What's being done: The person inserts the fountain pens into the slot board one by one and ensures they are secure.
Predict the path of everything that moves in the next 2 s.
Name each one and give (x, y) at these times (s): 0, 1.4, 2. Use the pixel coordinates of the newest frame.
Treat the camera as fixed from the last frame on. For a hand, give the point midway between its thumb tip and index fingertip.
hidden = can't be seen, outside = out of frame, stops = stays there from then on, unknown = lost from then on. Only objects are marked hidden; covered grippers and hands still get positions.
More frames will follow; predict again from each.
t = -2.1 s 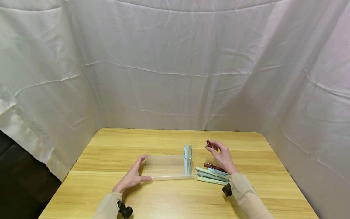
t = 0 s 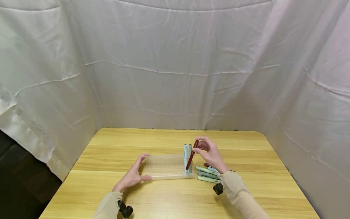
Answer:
dark red fountain pen: (192, 155) (182, 161) (181, 160)
right hand: (195, 145) (182, 153) (181, 151)

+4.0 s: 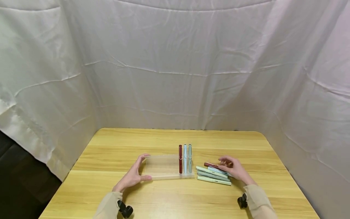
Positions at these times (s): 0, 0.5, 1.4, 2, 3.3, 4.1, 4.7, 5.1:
dark red fountain pen: (218, 167) (219, 168) (218, 167) (216, 161) (213, 149) (208, 152) (202, 151) (199, 152)
right hand: (219, 163) (219, 166) (218, 167) (217, 161) (210, 150) (206, 147) (201, 146) (200, 145)

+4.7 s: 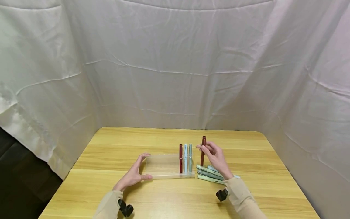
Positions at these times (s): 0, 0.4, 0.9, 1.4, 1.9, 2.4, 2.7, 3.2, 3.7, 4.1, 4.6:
dark red fountain pen: (203, 151) (200, 151) (189, 155) (182, 156) (178, 158) stops
right hand: (202, 146) (200, 145) (192, 144) (184, 145) (179, 147) (177, 149) (177, 151) (176, 150) (176, 149) (177, 149) (179, 148)

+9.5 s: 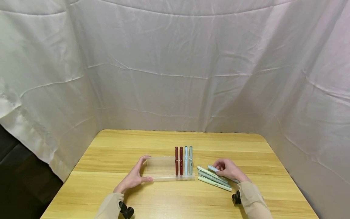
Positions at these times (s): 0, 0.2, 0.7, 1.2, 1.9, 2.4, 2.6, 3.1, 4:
light blue fountain pen: (218, 171) (218, 170) (217, 167) (218, 165) (218, 160) (220, 160) (219, 160) (216, 159) (208, 159)
right hand: (216, 171) (215, 170) (215, 167) (215, 165) (214, 159) (214, 155) (214, 154) (213, 153) (209, 151)

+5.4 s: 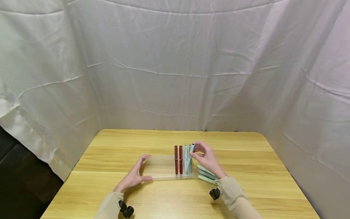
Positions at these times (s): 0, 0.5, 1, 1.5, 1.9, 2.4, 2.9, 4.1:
light blue fountain pen: (190, 158) (181, 159) (176, 159) (173, 161) stops
right hand: (191, 150) (182, 150) (176, 150) (173, 153) (172, 154) (172, 154) (172, 152) (175, 152)

